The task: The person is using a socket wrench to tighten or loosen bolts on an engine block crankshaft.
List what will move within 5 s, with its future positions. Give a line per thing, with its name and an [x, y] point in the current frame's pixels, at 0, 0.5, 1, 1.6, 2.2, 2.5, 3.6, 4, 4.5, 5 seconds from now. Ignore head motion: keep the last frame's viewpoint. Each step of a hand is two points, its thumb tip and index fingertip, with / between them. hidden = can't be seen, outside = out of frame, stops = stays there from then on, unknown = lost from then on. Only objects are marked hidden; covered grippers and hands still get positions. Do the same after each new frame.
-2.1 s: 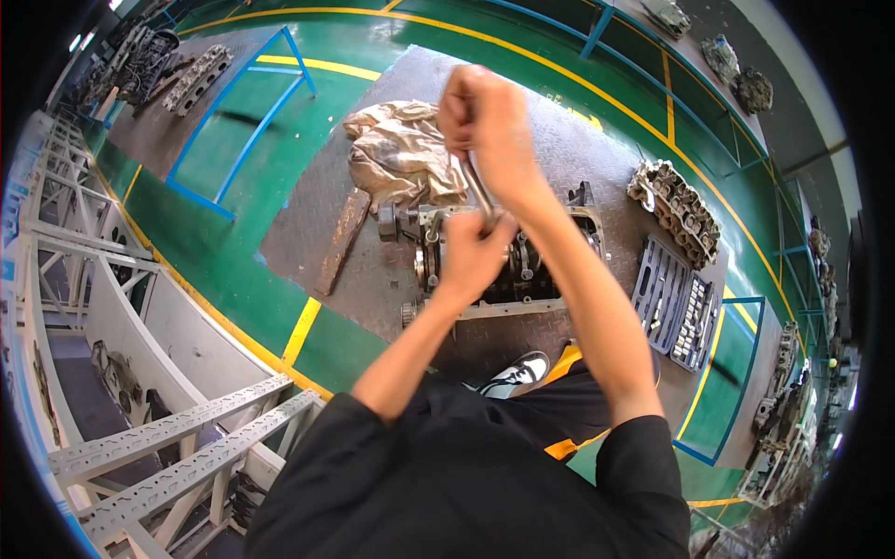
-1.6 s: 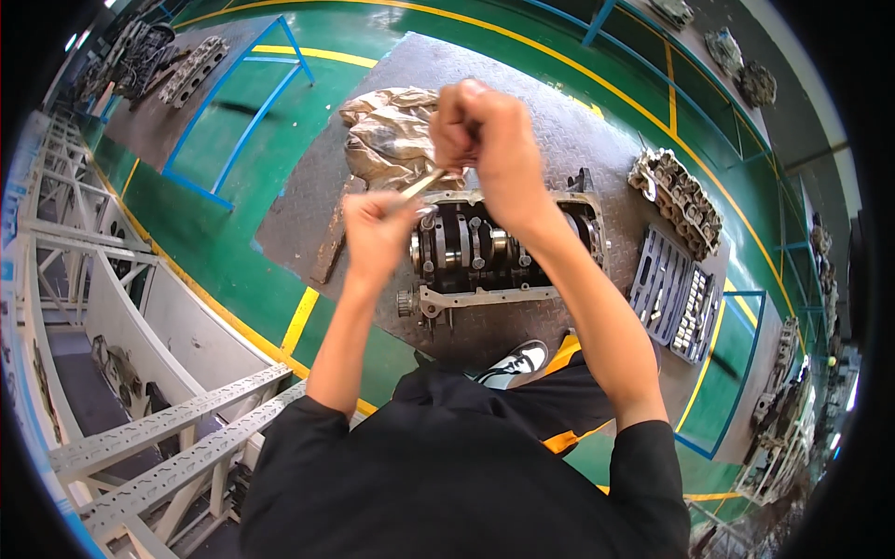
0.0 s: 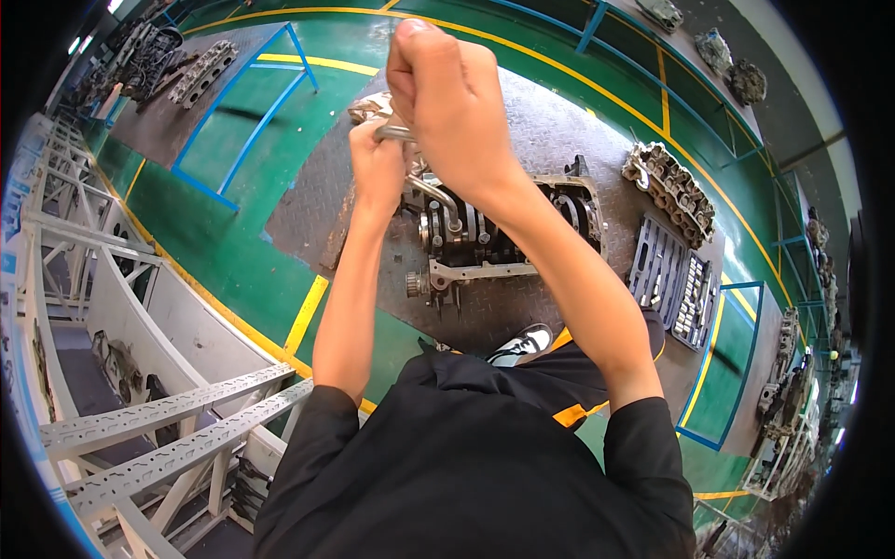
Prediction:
metal speed-handle socket wrench: [399, 136] [399, 184] [413, 206] [407, 199] [402, 193] [429, 202] [493, 216] [423, 204] [408, 187] [480, 198]
left hand: [402, 115]/[408, 145] [405, 183]/[403, 217] [424, 207]/[415, 247] [444, 127]/[441, 139] [410, 188]/[414, 201] [444, 196]/[433, 220] [543, 232]/[534, 239] [425, 159]/[430, 161] [399, 206]/[400, 220] [486, 250]/[458, 263]
right hand: [412, 31]/[423, 99] [435, 61]/[442, 118] [427, 78]/[441, 138] [362, 123]/[374, 158] [445, 135]/[456, 190] [477, 143]/[489, 191] [485, 114]/[492, 169] [415, 122]/[443, 174] [425, 96]/[447, 154] [365, 128]/[397, 169]

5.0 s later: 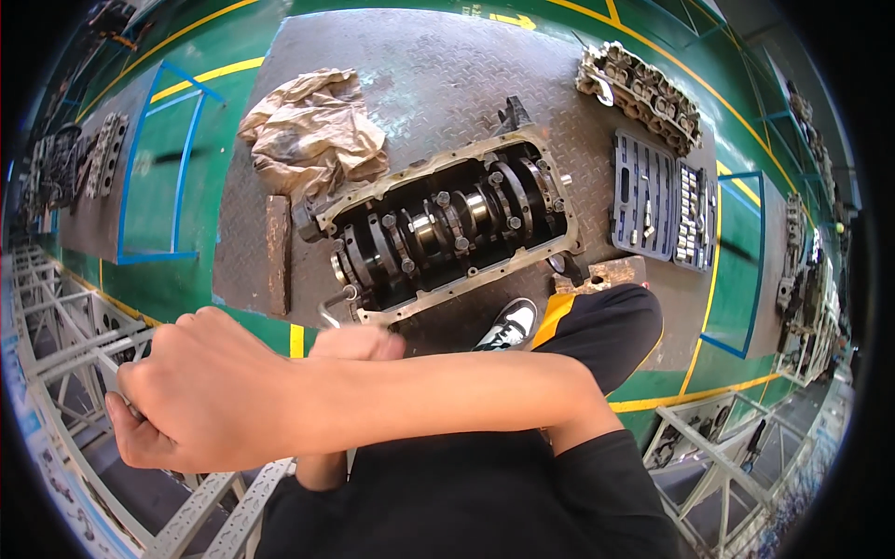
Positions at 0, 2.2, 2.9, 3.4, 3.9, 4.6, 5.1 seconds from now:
metal speed-handle socket wrench: [333, 310] [235, 303] [248, 346] [266, 371] [214, 370] [274, 290] [308, 231]
left hand: [385, 338]/[354, 373] [338, 222]/[333, 246] [239, 276]/[258, 305] [244, 292]/[264, 307] [252, 311]/[278, 322] [300, 264]/[310, 290] [336, 238]/[356, 268]
right hand: [134, 409]/[192, 412] [178, 349]/[234, 369] [191, 358]/[262, 371] [218, 403]/[282, 413] unknown

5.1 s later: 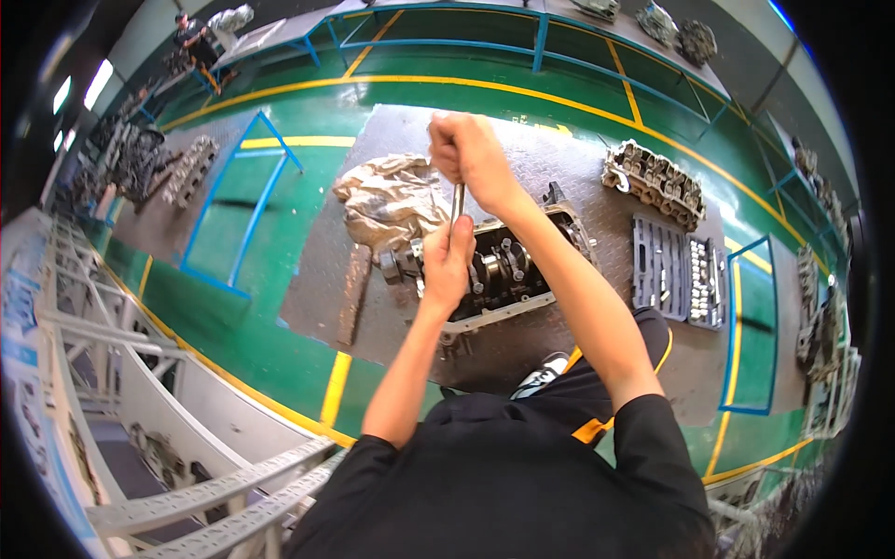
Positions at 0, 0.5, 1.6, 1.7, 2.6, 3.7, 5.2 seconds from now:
metal speed-handle socket wrench: [459, 201] [450, 215] [454, 191] [453, 191] [476, 171] [468, 201] [464, 199]
left hand: [461, 221]/[462, 251] [456, 222]/[452, 256] [458, 200]/[448, 238] [459, 199]/[449, 238] [482, 183]/[470, 218] [479, 216]/[475, 247] [457, 226]/[465, 249]
right hand: [439, 117]/[460, 157] [407, 123]/[430, 162] [428, 97]/[441, 136] [432, 96]/[446, 136] [466, 85]/[481, 125] [458, 111]/[475, 155] [453, 112]/[470, 148]

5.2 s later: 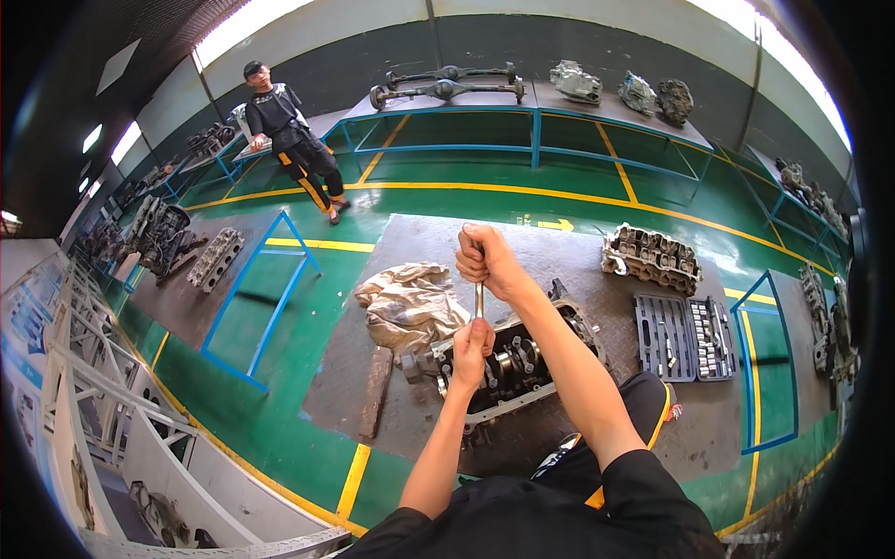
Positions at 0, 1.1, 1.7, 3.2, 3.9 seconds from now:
metal speed-handle socket wrench: [480, 300] [472, 301] [454, 304] [467, 286] [496, 300]
right hand: [468, 228]/[483, 258] [459, 227]/[475, 258] [454, 232]/[468, 261] [439, 242]/[452, 271] [472, 236]/[470, 248]

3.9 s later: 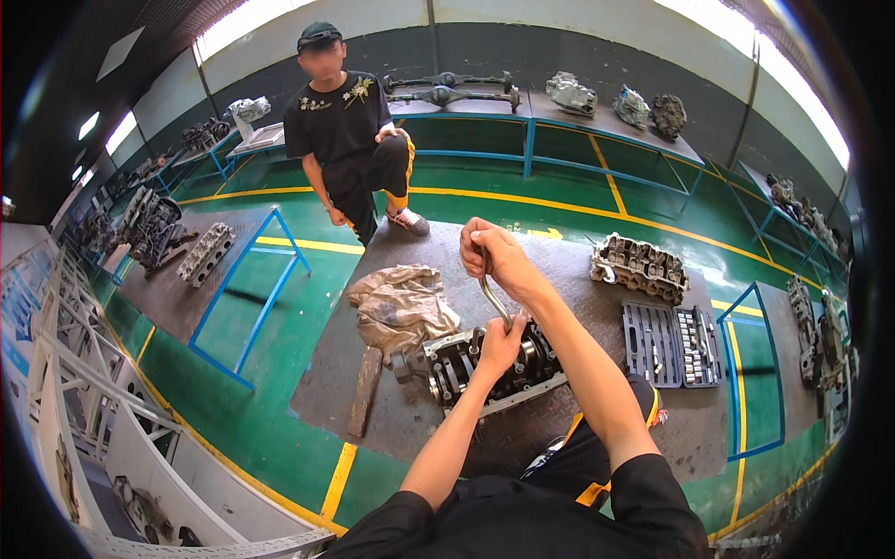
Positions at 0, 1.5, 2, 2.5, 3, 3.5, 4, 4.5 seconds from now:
metal speed-handle socket wrench: [494, 299] [458, 302] [455, 270] [454, 290] [453, 309] [487, 270] [477, 307] hidden
left hand: [523, 313]/[513, 333] [441, 313]/[445, 307] [463, 261]/[461, 267] [541, 311]/[532, 316] [449, 328]/[455, 318] [467, 250]/[474, 250] [467, 329]/[472, 326] [500, 289]/[500, 291]
right hand: [475, 234]/[473, 246] [464, 249]/[456, 258] [449, 251]/[439, 258] [490, 231]/[485, 240] [478, 238]/[467, 255] [438, 247]/[436, 250] [494, 235]/[490, 267] [442, 236]/[444, 260]

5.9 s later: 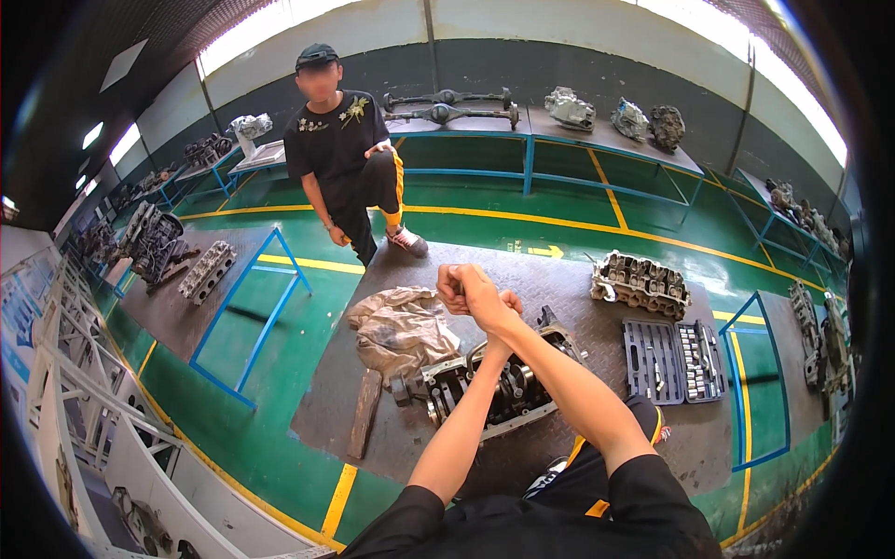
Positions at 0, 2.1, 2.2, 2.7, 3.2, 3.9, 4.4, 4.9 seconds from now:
metal speed-handle socket wrench: hidden [480, 328] [476, 330] hidden hidden [449, 334] hidden hidden
left hand: [521, 305]/[516, 314] [490, 361]/[496, 358] [480, 363]/[485, 359] [488, 300]/[488, 299] [518, 340]/[511, 340] [443, 341]/[448, 332] [507, 323]/[510, 327] [511, 310]/[515, 318]
right hand: [452, 268]/[456, 296] [469, 261]/[475, 287] [471, 263]/[477, 289] [490, 282]/[492, 311] [446, 265]/[438, 278] [470, 283]/[475, 311] [461, 288]/[466, 315] [432, 266]/[427, 277]

